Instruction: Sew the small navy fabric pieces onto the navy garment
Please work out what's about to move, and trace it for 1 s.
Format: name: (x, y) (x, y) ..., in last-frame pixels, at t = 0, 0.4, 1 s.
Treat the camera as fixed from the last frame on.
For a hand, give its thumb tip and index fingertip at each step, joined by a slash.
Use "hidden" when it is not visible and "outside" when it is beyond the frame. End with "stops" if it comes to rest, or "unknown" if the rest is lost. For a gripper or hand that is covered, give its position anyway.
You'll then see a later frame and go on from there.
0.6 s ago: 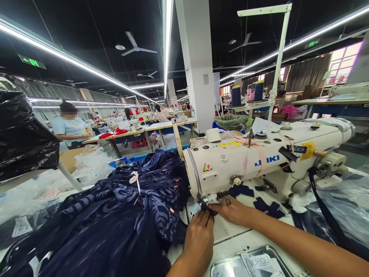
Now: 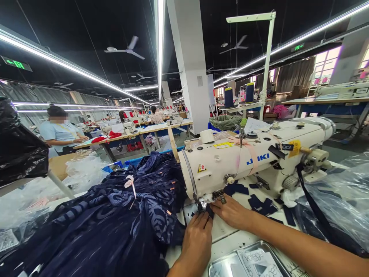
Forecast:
left hand: (204, 232)/(213, 221) (206, 233)/(215, 226) (214, 241)/(215, 254)
right hand: (216, 209)/(211, 211) (216, 212)/(217, 216) (216, 211)/(220, 218)

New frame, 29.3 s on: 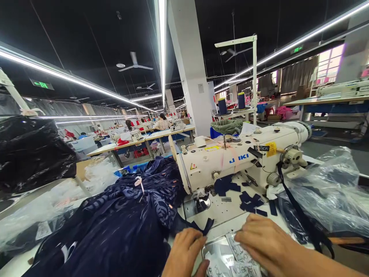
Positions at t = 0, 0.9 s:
navy garment with strap: (182, 225) (180, 215)
left hand: (205, 255)/(209, 237) (196, 221)/(204, 226)
right hand: (242, 246)/(239, 253) (239, 204)/(242, 209)

